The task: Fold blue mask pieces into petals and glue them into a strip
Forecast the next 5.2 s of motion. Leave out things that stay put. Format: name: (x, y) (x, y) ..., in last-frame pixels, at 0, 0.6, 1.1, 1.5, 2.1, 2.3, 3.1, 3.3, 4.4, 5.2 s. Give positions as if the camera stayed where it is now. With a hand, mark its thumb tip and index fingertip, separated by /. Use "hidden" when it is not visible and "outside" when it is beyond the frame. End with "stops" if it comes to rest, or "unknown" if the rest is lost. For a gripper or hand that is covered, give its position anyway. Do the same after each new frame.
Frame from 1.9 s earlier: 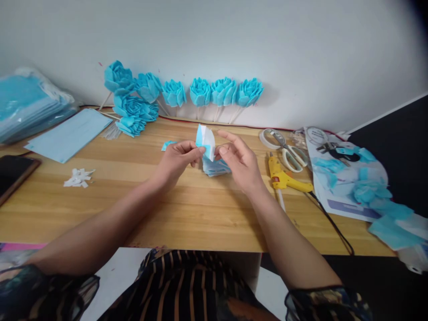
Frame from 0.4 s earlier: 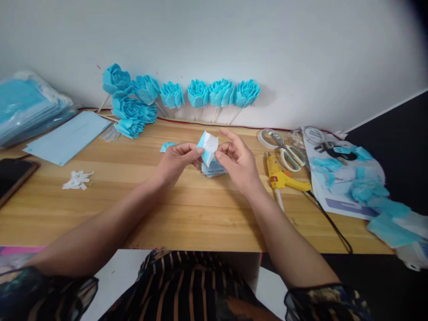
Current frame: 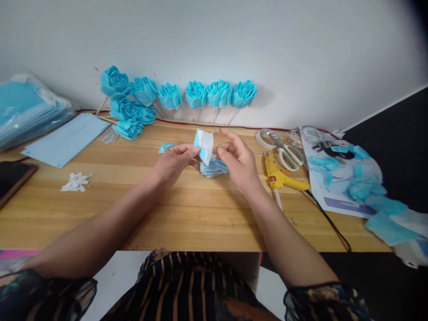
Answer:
blue and white mask piece: (204, 145) (206, 151) (204, 147) (201, 146) (202, 143) (200, 142) (200, 144) (199, 143) (200, 143) (194, 138)
yellow hot glue gun: (274, 174) (274, 174) (273, 173) (293, 160) (256, 142) (248, 153) (243, 159) (241, 160) (237, 163) (256, 141)
left hand: (203, 149)/(202, 158) (205, 152)/(202, 162) (202, 148)/(199, 159) (200, 146)/(198, 157) (199, 143)/(197, 155) (199, 143)/(196, 155) (197, 147)/(197, 155) (197, 146)/(196, 156) (196, 146)/(194, 155) (193, 142)/(191, 150)
right hand: (217, 149)/(217, 130) (246, 138)/(241, 118) (296, 188)/(275, 165) (284, 165)/(280, 152) (257, 143)/(243, 144) (252, 156)/(232, 147) (237, 162)/(225, 148) (234, 165)/(225, 146) (227, 171)/(222, 151) (261, 138)/(241, 143)

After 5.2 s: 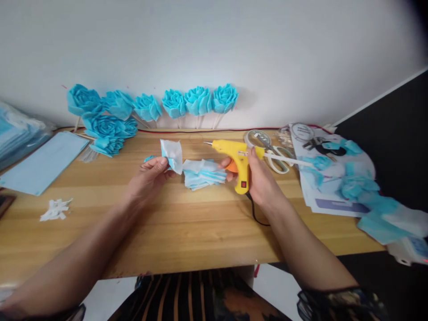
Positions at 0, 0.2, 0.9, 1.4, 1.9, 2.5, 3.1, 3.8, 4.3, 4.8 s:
blue and white mask piece: (172, 155) (174, 156) (175, 158) (176, 159) (175, 157) (180, 161) (183, 164) (187, 166) (193, 171) (196, 179)
yellow hot glue gun: (237, 153) (237, 151) (243, 142) (261, 144) (267, 158) (248, 176) (247, 182) stops
left hand: (170, 160)/(171, 166) (171, 161)/(172, 168) (170, 163)/(173, 168) (171, 165)/(173, 169) (169, 164)/(173, 168) (173, 166)/(175, 173) (179, 171)/(181, 176) (183, 169)/(182, 180) (188, 173)/(185, 184) (194, 181)/(191, 189)
right hand: (241, 150)/(224, 153) (242, 154)/(226, 149) (250, 139)/(233, 148) (256, 172)/(255, 160) (259, 172)/(257, 149) (249, 173)/(243, 155) (184, 185)/(193, 141) (194, 180)/(189, 151) (197, 179)/(195, 147) (196, 177)/(197, 144)

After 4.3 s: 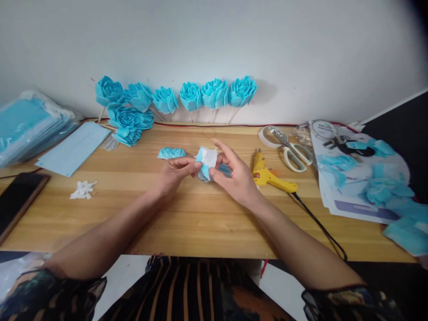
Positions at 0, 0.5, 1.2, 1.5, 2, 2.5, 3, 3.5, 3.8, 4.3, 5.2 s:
blue and white mask piece: (207, 162) (209, 169) (205, 173) (201, 172) (201, 171) (200, 167) (204, 171) (207, 169) (207, 172) (203, 167) (195, 155)
yellow hot glue gun: (263, 174) (263, 174) (263, 174) (263, 174) (263, 174) (263, 174) (263, 174) (263, 174) (263, 174) (263, 174) (274, 160)
left hand: (203, 163)/(199, 175) (209, 171)/(204, 180) (205, 168)/(201, 178) (203, 162)/(198, 175) (203, 162)/(200, 170) (200, 159)/(198, 167) (205, 164)/(204, 171) (198, 159)/(205, 165) (207, 170)/(203, 174) (202, 161)/(197, 170) (189, 147)/(187, 153)
right hand: (210, 170)/(210, 139) (210, 167)/(211, 136) (214, 167)/(208, 168) (212, 168)/(203, 170) (213, 172)/(203, 167) (210, 171)/(207, 150) (210, 173)/(205, 150) (213, 170)/(209, 147) (212, 172)/(208, 146) (234, 160)/(228, 137) (265, 163)/(257, 147)

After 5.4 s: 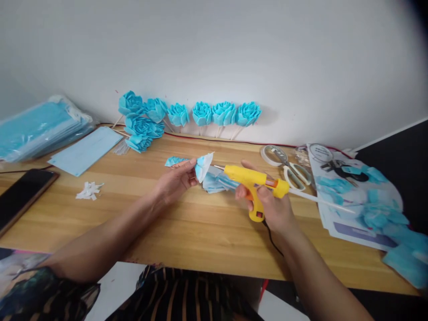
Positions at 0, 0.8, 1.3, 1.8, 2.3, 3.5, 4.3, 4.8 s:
blue and white mask piece: (203, 166) (208, 173) (203, 171) (204, 168) (205, 169) (212, 180) (209, 186) (213, 186)
yellow hot glue gun: (255, 180) (248, 183) (245, 188) (250, 187) (247, 189) (273, 206) stops
left hand: (199, 160)/(196, 167) (206, 164)/(203, 172) (201, 161)/(201, 166) (200, 159)/(199, 165) (201, 160)/(198, 167) (212, 174)/(205, 187) (211, 179)/(210, 185) (212, 173)/(210, 183)
right hand: (254, 182)/(240, 165) (243, 185)/(235, 162) (235, 196)/(233, 167) (245, 193)/(233, 169) (239, 193)/(230, 171) (248, 184)/(241, 160) (213, 186)/(207, 162) (218, 188)/(212, 160)

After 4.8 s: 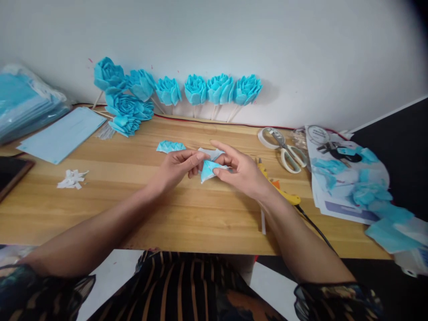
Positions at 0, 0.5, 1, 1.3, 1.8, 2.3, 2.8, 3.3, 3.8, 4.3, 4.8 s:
blue and white mask piece: (209, 169) (207, 169) (209, 163) (211, 165) (209, 166) (209, 166) (207, 163) (204, 159) (205, 160) (206, 160) (209, 163)
yellow hot glue gun: (272, 184) (272, 184) (272, 184) (272, 184) (272, 184) (272, 184) (272, 184) (272, 184) (266, 180) (316, 175) (270, 192)
left hand: (208, 156)/(206, 167) (211, 165)/(203, 166) (210, 161)/(204, 163) (206, 154)/(206, 161) (215, 170)/(206, 170) (213, 168)/(204, 168) (211, 165)/(200, 166) (207, 161)/(197, 166) (208, 161)/(198, 166) (210, 161)/(199, 166) (212, 166)/(201, 168)
right hand: (214, 172)/(207, 142) (213, 170)/(209, 141) (210, 170)/(210, 137) (213, 170)/(211, 137) (213, 170)/(211, 136) (218, 163)/(215, 134) (225, 154)/(221, 133) (270, 161)/(260, 143) (280, 193)/(272, 172) (291, 182)/(282, 179) (257, 194)/(250, 173)

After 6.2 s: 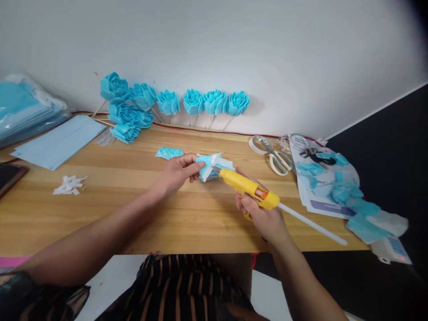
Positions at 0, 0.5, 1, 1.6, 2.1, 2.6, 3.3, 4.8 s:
blue and white mask piece: (208, 166) (208, 164) (208, 164) (209, 164) (207, 162) (207, 160) (211, 167) (212, 173)
yellow hot glue gun: (249, 189) (251, 193) (249, 193) (246, 193) (249, 195) (281, 187) (295, 194) (295, 194)
left hand: (208, 165)/(201, 170) (206, 161)/(201, 170) (208, 163)/(204, 171) (208, 163)/(205, 173) (205, 159)/(203, 168) (205, 159)/(200, 168) (210, 167)/(205, 178) (214, 173)/(206, 181)

